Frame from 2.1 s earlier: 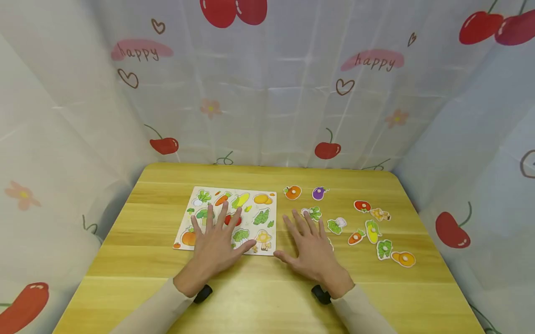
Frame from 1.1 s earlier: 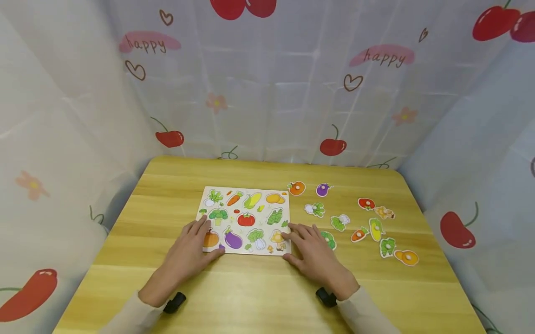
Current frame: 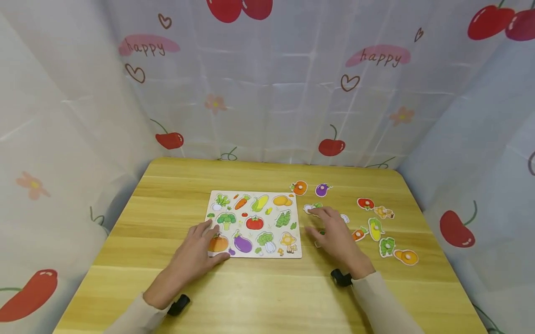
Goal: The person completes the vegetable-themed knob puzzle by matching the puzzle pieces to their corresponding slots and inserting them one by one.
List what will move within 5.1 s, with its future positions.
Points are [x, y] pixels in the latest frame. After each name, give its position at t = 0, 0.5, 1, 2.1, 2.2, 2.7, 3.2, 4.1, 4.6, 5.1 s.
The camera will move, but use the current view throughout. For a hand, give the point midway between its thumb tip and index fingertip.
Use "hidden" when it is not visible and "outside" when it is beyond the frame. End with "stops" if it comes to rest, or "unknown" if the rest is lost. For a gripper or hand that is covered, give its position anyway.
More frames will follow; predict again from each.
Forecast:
white radish puzzle piece: [313, 209] [313, 211] [312, 210] [245, 202] [239, 202] [220, 204] stops
right hand: [309, 220] [316, 208] [314, 207] [244, 201] [239, 201] [220, 204] [219, 204] [220, 203] [222, 203] [238, 204]

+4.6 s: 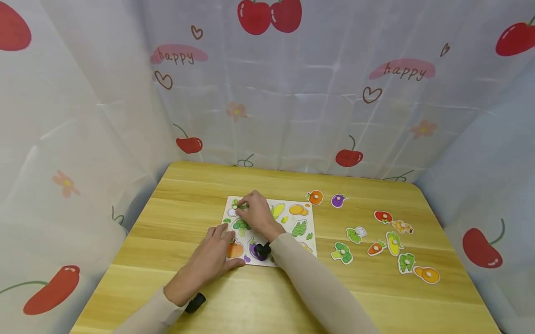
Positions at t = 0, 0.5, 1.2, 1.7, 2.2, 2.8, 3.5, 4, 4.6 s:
orange carrot puzzle piece: [376, 248] [376, 248] [376, 248] [376, 248] [376, 248] [376, 247] [374, 246] [361, 234] [320, 220]
right hand: [238, 209] [254, 210] [288, 216] [324, 227] [366, 240] [376, 248] [374, 245] [360, 235] [319, 221]

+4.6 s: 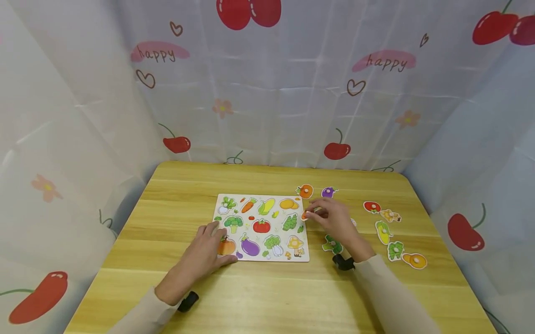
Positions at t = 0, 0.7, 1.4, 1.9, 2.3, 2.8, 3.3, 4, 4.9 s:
orange carrot puzzle piece: [309, 213] [267, 204] [247, 206] stops
right hand: [309, 214] [267, 206] [247, 207] [247, 207] [247, 207] [247, 207] [248, 208] [262, 210] [302, 216]

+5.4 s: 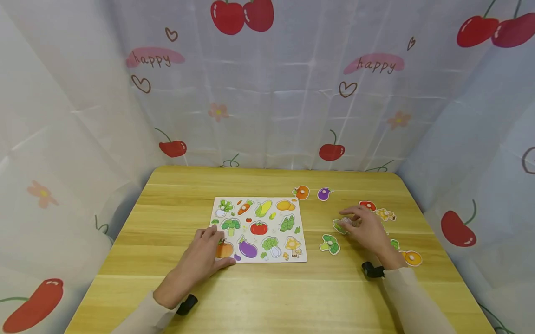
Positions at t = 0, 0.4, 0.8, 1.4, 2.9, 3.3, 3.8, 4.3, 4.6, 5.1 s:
yellow corn puzzle piece: [378, 230] [378, 230] [378, 231] [375, 228] [335, 209] [317, 206] [295, 204] [279, 204] [273, 205] [267, 207]
right hand: [341, 218] [371, 225] [380, 231] [377, 229] [335, 209] [317, 207] [295, 205] [280, 206] [274, 206] [269, 207]

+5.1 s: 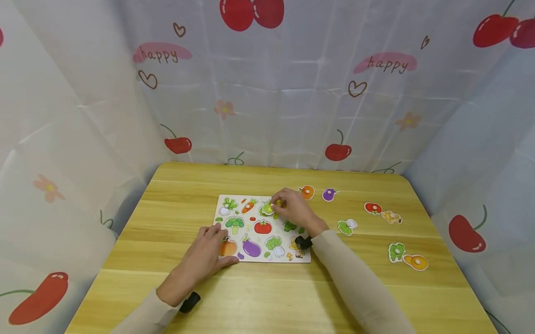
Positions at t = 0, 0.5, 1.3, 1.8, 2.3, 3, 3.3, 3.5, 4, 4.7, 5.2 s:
right hand: [273, 207] [270, 207] [268, 207] [268, 208] [268, 208] [274, 207] [281, 208] [288, 209] [310, 213] [356, 231] [402, 248]

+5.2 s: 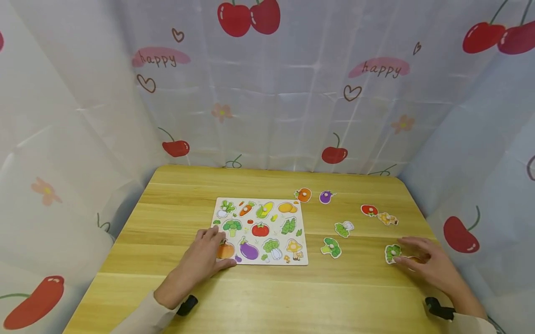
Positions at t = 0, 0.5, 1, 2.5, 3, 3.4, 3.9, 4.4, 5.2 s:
orange-yellow potato puzzle piece: [411, 264] [410, 264] [408, 258] [333, 219] [313, 210] [302, 208] [290, 206] stops
right hand: [398, 250] [411, 260] [408, 257] [334, 219] [316, 213] [304, 208] [293, 206] [289, 207] [287, 207]

